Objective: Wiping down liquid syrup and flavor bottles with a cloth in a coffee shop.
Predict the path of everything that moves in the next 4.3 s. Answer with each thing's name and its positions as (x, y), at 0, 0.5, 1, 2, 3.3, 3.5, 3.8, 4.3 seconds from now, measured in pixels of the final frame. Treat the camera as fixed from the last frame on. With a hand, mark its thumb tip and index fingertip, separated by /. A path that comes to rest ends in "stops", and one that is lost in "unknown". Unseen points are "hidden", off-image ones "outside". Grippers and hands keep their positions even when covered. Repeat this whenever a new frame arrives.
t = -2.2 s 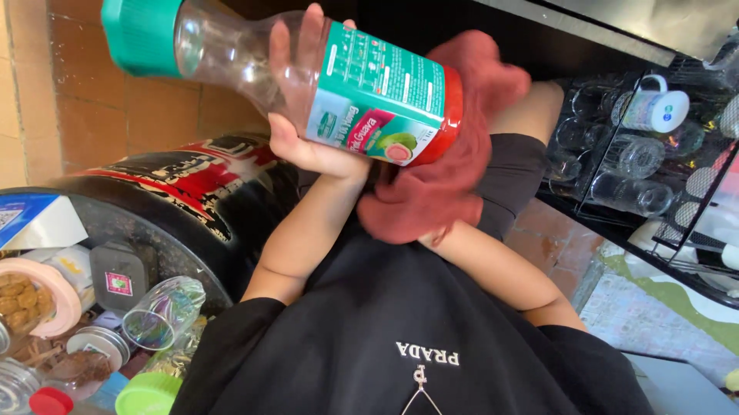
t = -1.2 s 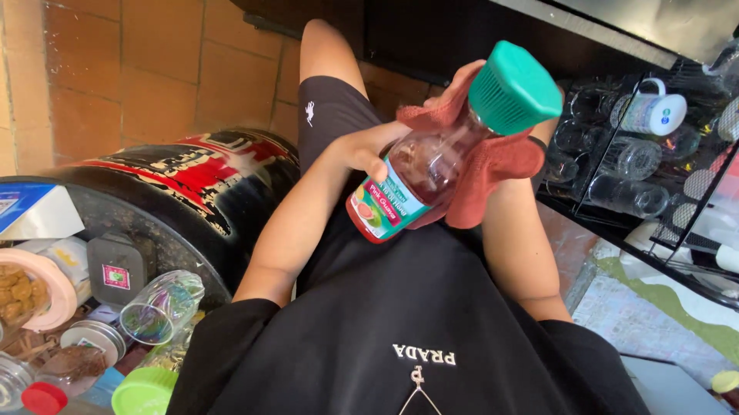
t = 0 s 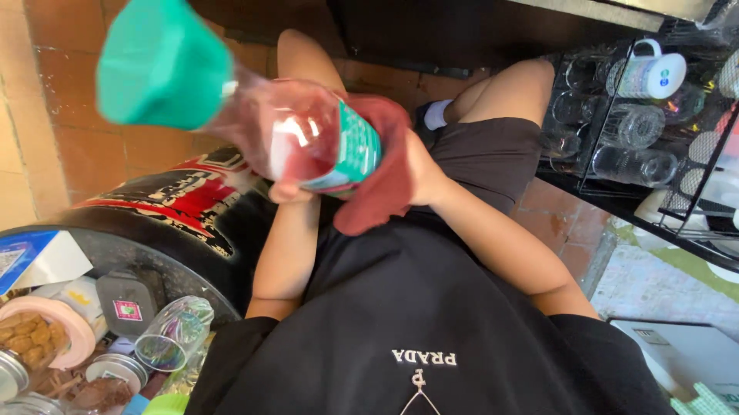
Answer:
pink guava syrup bottle with teal cap: (283, 129) (333, 76) (347, 121) (367, 149) (368, 152) (370, 146) (390, 145) (357, 173)
red cloth: (381, 173) (445, 140) (476, 136) (444, 174) (430, 143) (423, 131) (384, 184) (340, 233)
left hand: (306, 175)/(295, 78) (311, 157)/(276, 41) (374, 185)/(327, 66) (385, 204)/(389, 132) (374, 149)/(369, 101) (330, 154)/(354, 76) (359, 172)/(380, 87) (377, 212)/(383, 150)
right hand: (342, 188)/(347, 96) (381, 122)/(413, 66) (412, 113)/(419, 65) (442, 90)/(388, 78) (407, 121)/(403, 114) (376, 141)/(380, 102) (363, 182)/(367, 129) (340, 196)/(341, 140)

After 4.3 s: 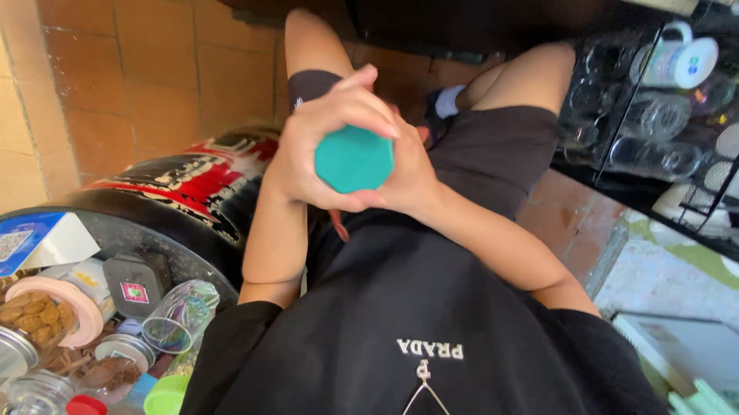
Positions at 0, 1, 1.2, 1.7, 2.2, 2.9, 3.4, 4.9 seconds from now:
pink guava syrup bottle with teal cap: (358, 159) (284, 133) (296, 112) (337, 89) (344, 131) (380, 122) (432, 112) (319, 113)
red cloth: (339, 221) (382, 129) (419, 84) (464, 55) (440, 93) (415, 96) (417, 118) (376, 94)
left hand: (379, 201)/(385, 135) (170, 167)/(95, 69) (144, 137)/(120, 75) (284, 66)/(296, 46) (309, 143)/(311, 88) (373, 111)/(380, 68) (393, 108)/(408, 73) (306, 107)/(253, 85)
right hand: (340, 183)/(341, 124) (360, 144)/(346, 90) (435, 56)/(369, 66) (442, 112)/(433, 76) (434, 115)/(417, 102) (423, 132)/(402, 102) (415, 133)/(437, 63) (346, 156)/(343, 85)

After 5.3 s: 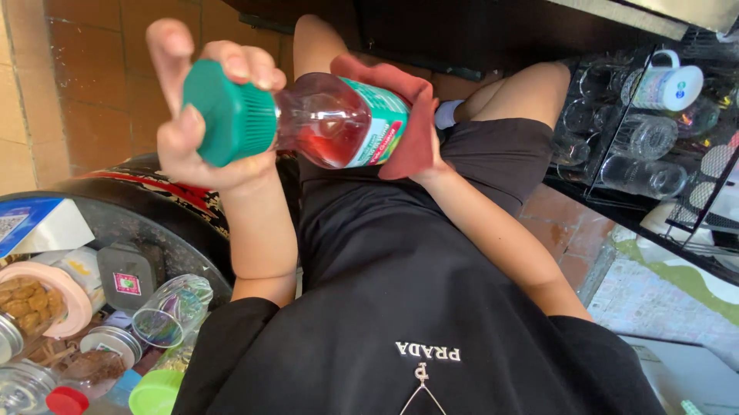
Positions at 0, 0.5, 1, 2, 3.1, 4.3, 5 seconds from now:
pink guava syrup bottle with teal cap: (314, 118) (338, 90) (328, 139) (364, 124) (457, 91) (451, 103) (443, 90)
red cloth: (410, 115) (469, 83) (436, 132) (406, 94) (493, 120) (479, 54) (476, 120)
left hand: (190, 115)/(182, 49) (222, 82)/(265, 30) (293, 142)/(297, 94) (365, 148)/(356, 86) (384, 148)/(398, 90) (412, 165)/(394, 95) (395, 166)/(386, 86)
right hand: (395, 86)/(356, 77) (425, 128)/(422, 77) (450, 87)/(410, 77) (416, 114)/(397, 52) (476, 137)/(499, 56) (466, 104)/(504, 44) (434, 170)/(451, 83)

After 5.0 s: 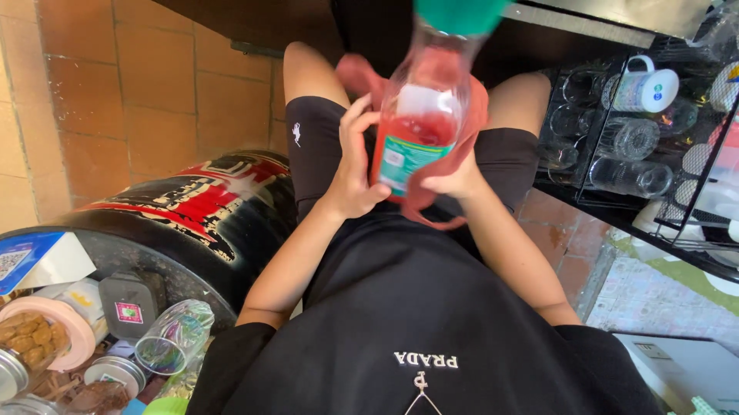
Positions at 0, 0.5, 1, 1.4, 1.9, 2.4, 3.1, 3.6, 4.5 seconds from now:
pink guava syrup bottle with teal cap: (425, 106) (344, 137) (342, 111) (383, 140) (422, 131) (441, 141) (451, 125) (448, 120) (341, 108)
red cloth: (460, 133) (434, 146) (462, 130) (433, 124) (403, 111) (443, 94) (465, 76) (464, 79) (425, 93)
left hand: (382, 182)/(371, 106) (292, 107)/(321, 69) (289, 114)/(276, 82) (404, 160)/(395, 99) (367, 154)/(378, 82) (359, 145)/(403, 128) (373, 172)/(377, 114) (374, 166)/(383, 112) (326, 126)/(329, 69)
right hand: (422, 183)/(433, 99) (424, 126)/(381, 100) (418, 151)/(443, 107) (370, 189)/(411, 85) (410, 150)/(440, 77) (463, 149)/(483, 64) (489, 121)/(522, 52) (477, 122)/(503, 66) (381, 152)/(399, 98)

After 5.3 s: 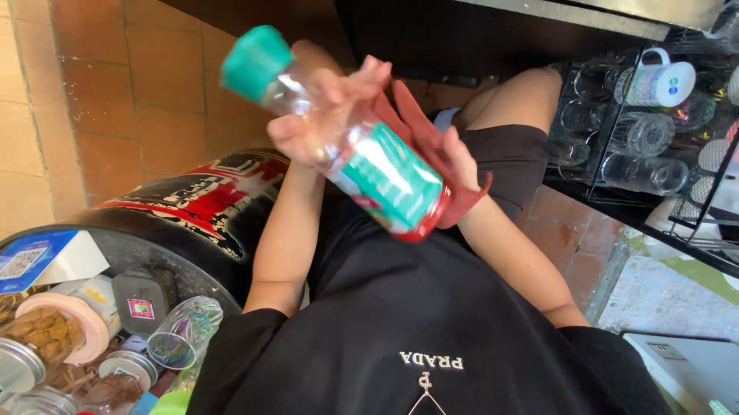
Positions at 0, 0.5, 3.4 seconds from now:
pink guava syrup bottle with teal cap: (352, 148) (371, 87) outside
red cloth: (433, 150) (443, 94) (468, 154)
left hand: (294, 125)/(337, 97) (371, 85)/(362, 54) outside
right hand: (448, 128)/(393, 95) (383, 190)/(382, 161) (471, 174)/(466, 140)

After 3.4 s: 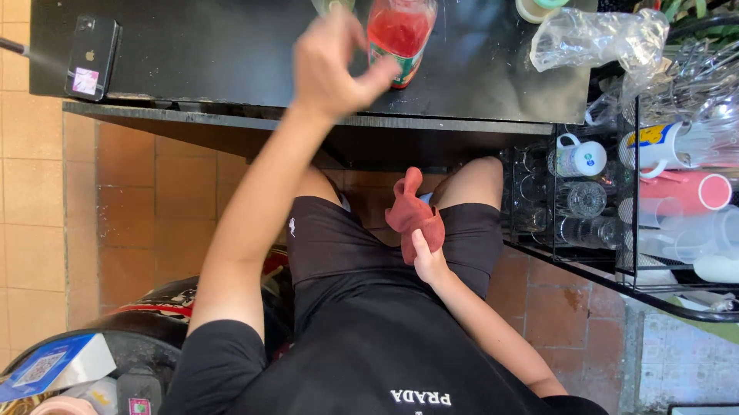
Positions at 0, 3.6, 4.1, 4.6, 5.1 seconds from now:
red cloth: (413, 217) (466, 159) (395, 59) (394, 68) (391, 89)
right hand: (417, 233)/(411, 205) (448, 158)/(459, 125) (382, 45)/(396, 16) (369, 50)/(378, 21) (369, 71)/(361, 54)

